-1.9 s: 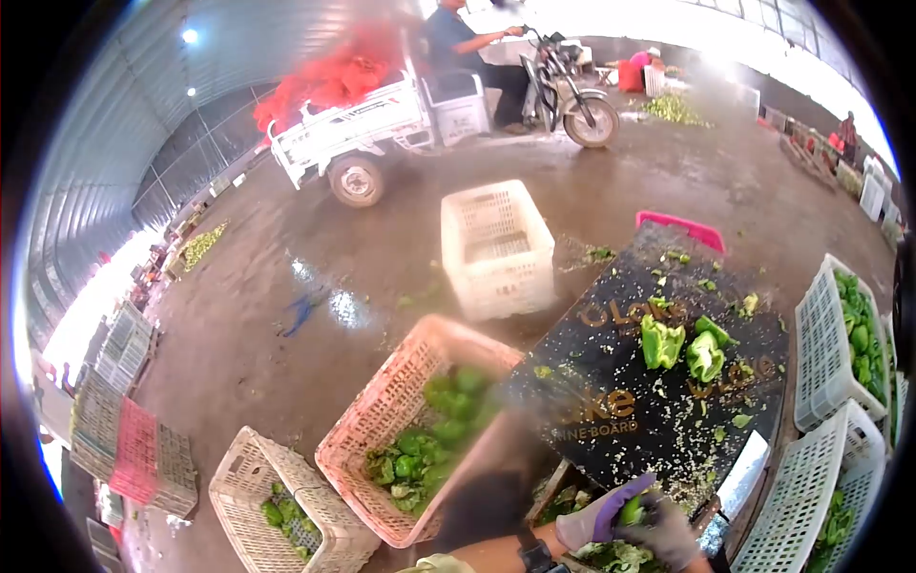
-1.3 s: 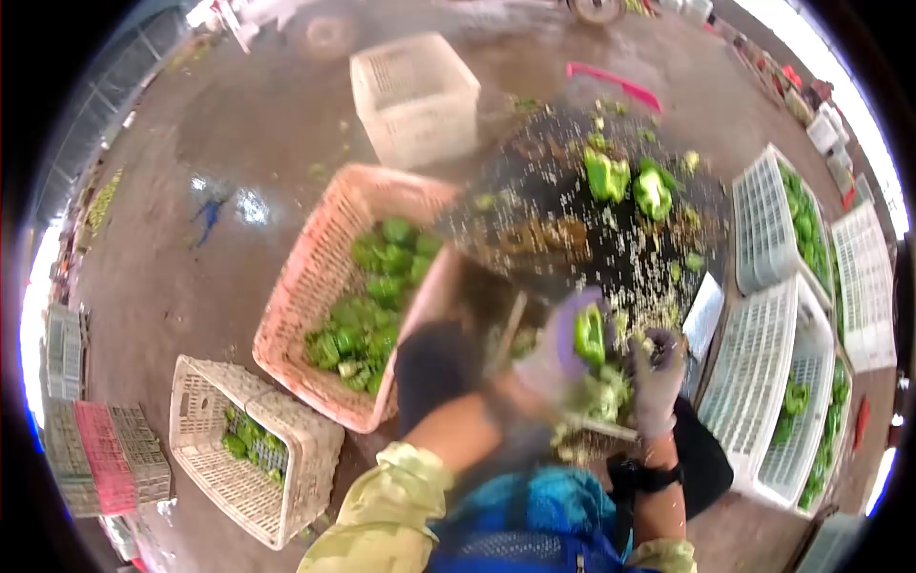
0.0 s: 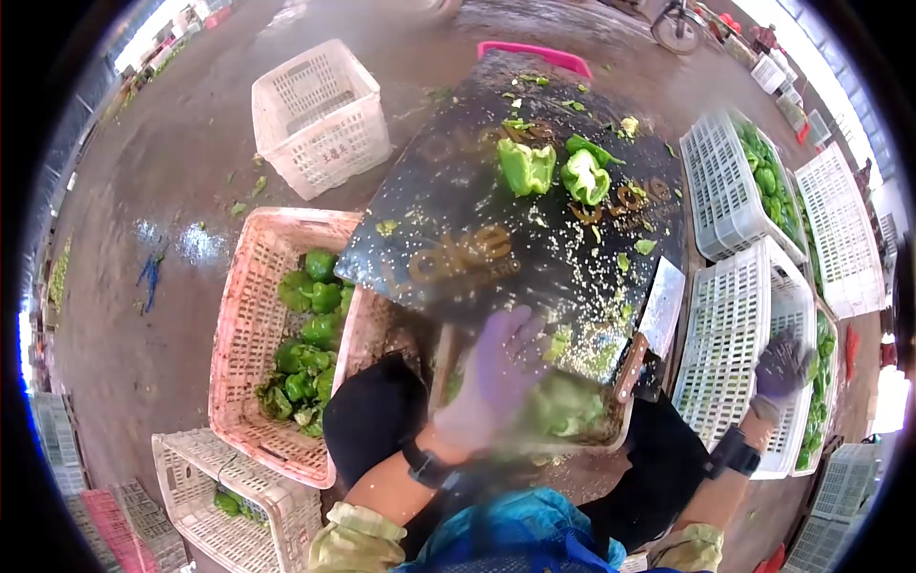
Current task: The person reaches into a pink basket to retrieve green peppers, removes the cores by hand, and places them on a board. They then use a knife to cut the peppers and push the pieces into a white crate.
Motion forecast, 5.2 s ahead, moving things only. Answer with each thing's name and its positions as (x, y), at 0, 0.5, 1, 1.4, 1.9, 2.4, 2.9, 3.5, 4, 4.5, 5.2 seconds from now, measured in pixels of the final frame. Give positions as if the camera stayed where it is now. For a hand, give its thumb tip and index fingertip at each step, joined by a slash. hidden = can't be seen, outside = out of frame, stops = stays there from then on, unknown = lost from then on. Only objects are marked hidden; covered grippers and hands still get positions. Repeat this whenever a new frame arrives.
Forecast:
green pepper half: (584, 178) (576, 165) (541, 351) (553, 386) (520, 354) (535, 361) (522, 362) (570, 375) (675, 358) hidden hidden
large green pepper half: (525, 166) (525, 166) (525, 166) (525, 166) (525, 166) (525, 166) (525, 166) (525, 166) (525, 166) (525, 166) (615, 246)
left hand: (503, 317)/(530, 312) (484, 301)/(513, 299) (560, 378)/(557, 318) (560, 370)/(576, 344) (485, 314)/(540, 305) (536, 358)/(552, 305) (494, 320)/(545, 296) (508, 314)/(550, 307) (501, 311)/(533, 305) (483, 312)/(503, 298) (480, 309)/(515, 302)
right hand: (804, 348)/(790, 322) (564, 178)/(595, 165) (549, 389)/(547, 347) (551, 423)/(551, 402) (598, 392)/(622, 354) (569, 360)/(551, 358) (590, 413)/(612, 360) (605, 386)/(599, 378) (715, 380)/(697, 367) (574, 219)/(593, 190) (634, 276)/(635, 238)

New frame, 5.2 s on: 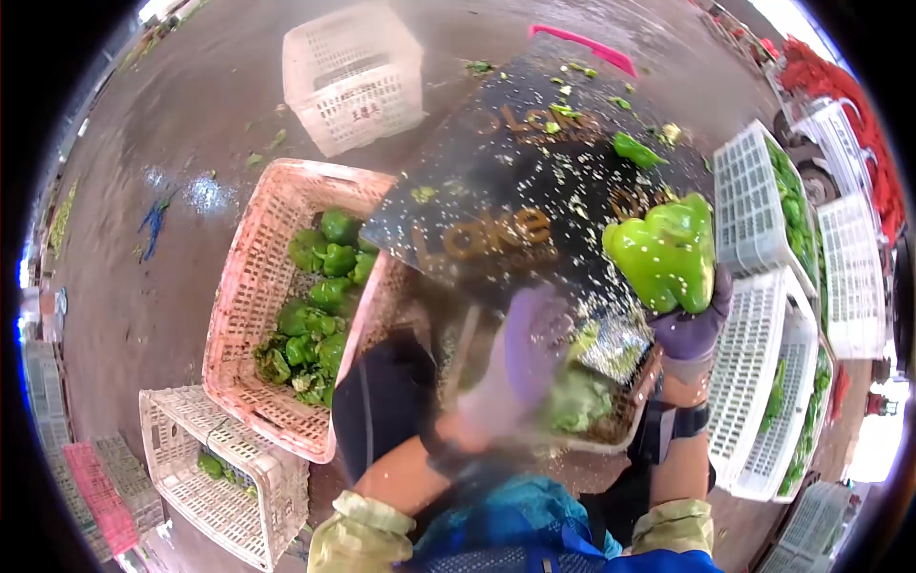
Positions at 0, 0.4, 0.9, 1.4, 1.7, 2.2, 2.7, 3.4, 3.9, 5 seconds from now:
large green pepper half: (664, 254) (625, 361) (616, 362) (678, 368) (665, 358) hidden hidden hidden hidden hidden
small green pepper piece: (637, 150) (637, 150) (637, 150) (637, 150) (637, 150) (637, 150) (628, 156) (585, 396) (576, 376) (685, 372)
left hand: (526, 297)/(557, 293) (612, 358)/(632, 335) (604, 356)/(620, 329) (553, 307)/(575, 307) (566, 320)/(586, 308) (548, 294)/(565, 286) (514, 273)/(538, 273) (599, 359)/(617, 359) (570, 333)/(579, 344) (605, 356)/(623, 329)
right hand: (683, 287)/(686, 250) (647, 381)/(651, 341) (634, 352)/(638, 326) (681, 396)/(660, 345) (690, 376)/(673, 357) (674, 216)/(687, 187) (633, 174)/(638, 155) (580, 431)/(578, 399) (581, 410)/(610, 401) (657, 402)/(662, 365)

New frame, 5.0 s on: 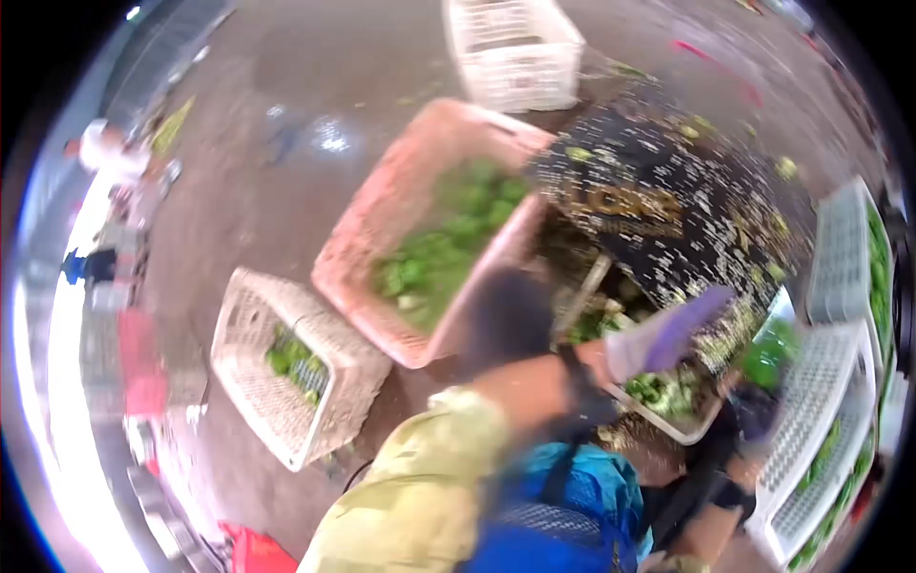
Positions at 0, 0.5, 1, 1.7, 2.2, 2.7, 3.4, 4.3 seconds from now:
green bell pepper with stem: hidden hidden hidden (447, 210) (662, 225) (705, 295) (713, 290) (698, 290)
left hand: (713, 300)/(726, 294) (518, 138)/(539, 117) (458, 231)/(470, 214) (444, 204)/(451, 194) (679, 189)/(675, 208) (708, 318)/(715, 255) (698, 311)/(712, 262) (680, 279)/(681, 265)
right hand: (741, 374)/(750, 345) (809, 323)/(806, 297) (675, 283)/(676, 276) (672, 285)/(675, 276) (673, 270)/(714, 222) (715, 311)/(730, 277) (702, 302)/(729, 264) (702, 290)/(705, 258)

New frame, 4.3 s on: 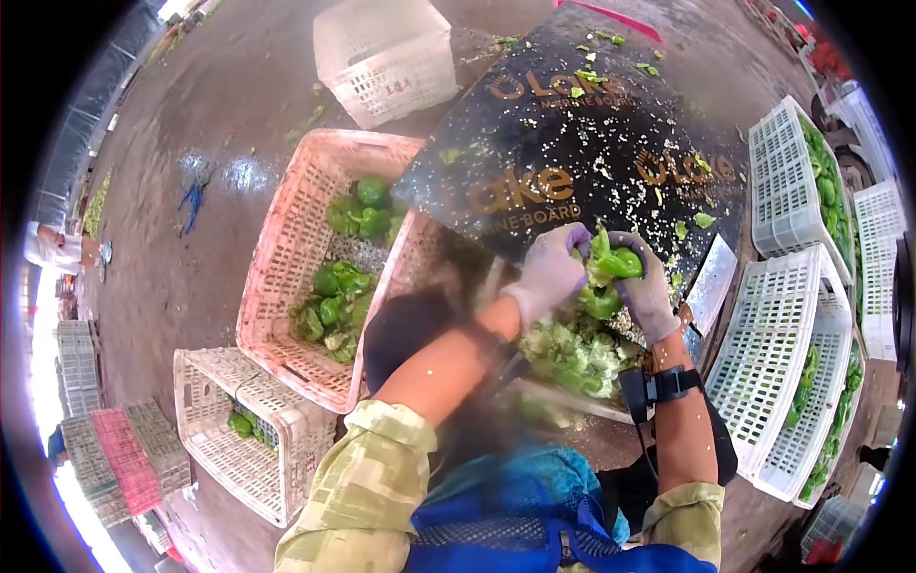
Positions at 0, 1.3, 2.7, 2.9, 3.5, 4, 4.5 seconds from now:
green bell pepper with stem: (607, 274) (701, 274) (670, 244) stops
torn green pepper half: hidden (572, 239) (656, 318) (645, 330) (615, 304) (846, 374) hidden
left hand: (581, 269)/(579, 253) (556, 236)/(553, 197) (585, 257)/(621, 248) (599, 296)/(621, 264) (600, 240)/(625, 256) (581, 233)/(590, 239) (583, 230)/(594, 237)
right hand: (610, 274)/(606, 239) (694, 282)/(700, 256) (654, 355)/(682, 335) (652, 351)/(674, 312) (632, 354)/(668, 305) (792, 339)/(795, 305) (660, 234)/(683, 218)

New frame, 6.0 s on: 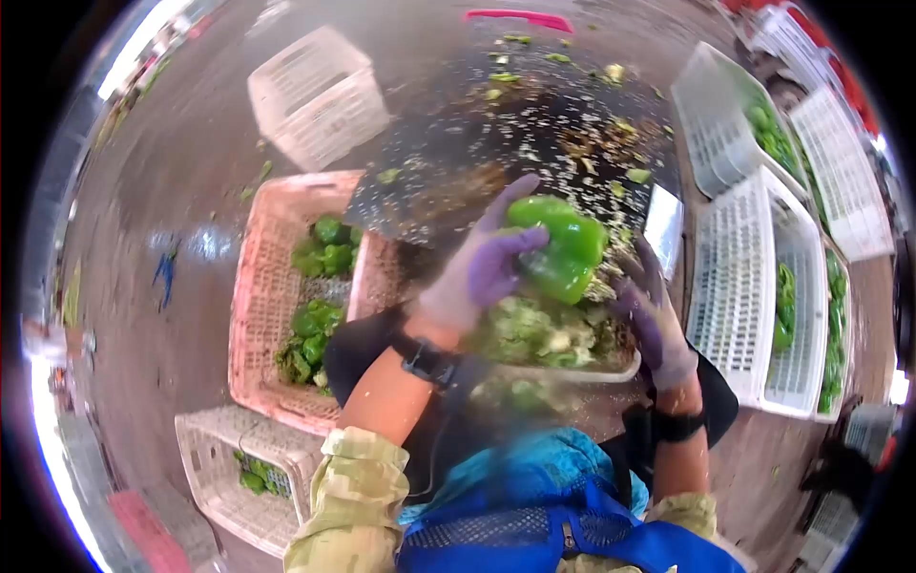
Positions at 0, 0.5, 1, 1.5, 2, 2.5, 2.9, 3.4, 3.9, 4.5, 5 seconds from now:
green bell pepper with stem: (555, 246) (547, 271) hidden hidden hidden hidden hidden hidden hidden hidden hidden
cleaver with wooden handle: (663, 233) (663, 233) (663, 233) (663, 233) (663, 233) (663, 233) (663, 233) (663, 233) (644, 228) (603, 229) (583, 248)
small green bell pepper: hidden hidden hidden hidden hidden hidden hidden (307, 322) (420, 199) (553, 246) (550, 245)
left hand: (540, 236)/(536, 186) (525, 247)/(536, 218) (499, 204)/(510, 194) (259, 244)/(261, 228) (354, 339)/(353, 329) (337, 354)/(337, 326) (339, 349)/(336, 321) (310, 331)/(300, 322) (414, 183)/(421, 179) (562, 233)/(559, 231) (537, 238)/(522, 235)
right hand: (605, 293)/(625, 249) (591, 270)/(569, 254) (749, 253)/(725, 230) (549, 240)/(547, 224) (553, 246)/(556, 238) (546, 249)/(547, 237) (543, 248)/(546, 235) (614, 247)/(634, 217) (623, 285)/(639, 268) (634, 297)/(638, 276) (620, 331)/(628, 295)

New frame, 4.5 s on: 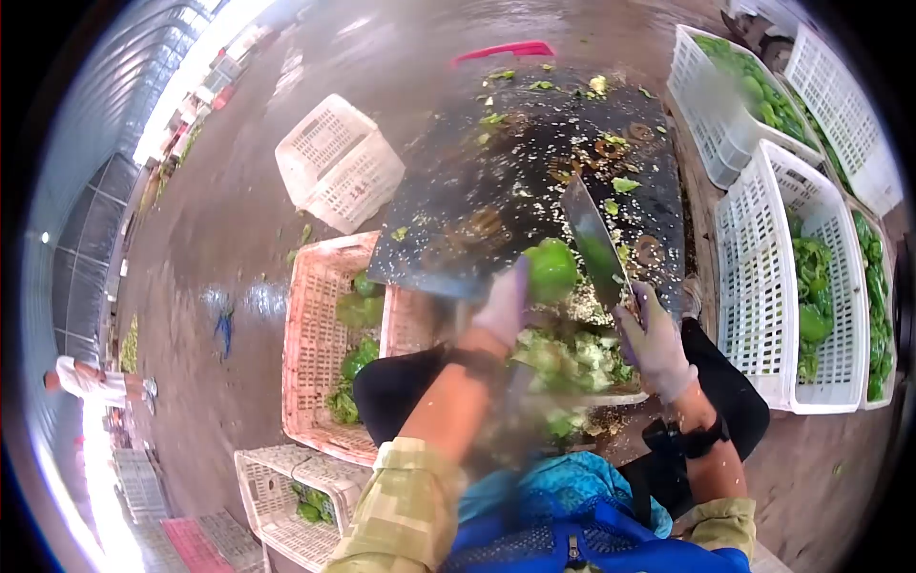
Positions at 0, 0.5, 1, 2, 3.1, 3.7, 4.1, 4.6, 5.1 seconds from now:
cleaver with wooden handle: (595, 246) (575, 269) (540, 239) (550, 238) (569, 235) (541, 237) (564, 248) (550, 226) (571, 249)
small green bell pepper: (548, 271) (559, 270) (544, 256) (576, 201) stops
large green bell pepper: hidden hidden hidden hidden hidden (344, 298) (526, 259) stops
left hand: (543, 258)/(550, 255) (537, 265)/(528, 263) (520, 255)/(519, 256) (296, 338)/(305, 334) (419, 411)/(418, 400) (346, 288)/(345, 271) (522, 241)/(508, 229) (509, 258)/(494, 244) (508, 260)/(496, 236)
right hand: (622, 311)/(628, 289) (606, 347)/(613, 310) (572, 306)/(579, 286) (559, 289)/(567, 265) (560, 292)/(571, 274) (561, 289)/(571, 269) (583, 308)/(591, 285) (568, 312)/(578, 282) (596, 306)/(599, 266)

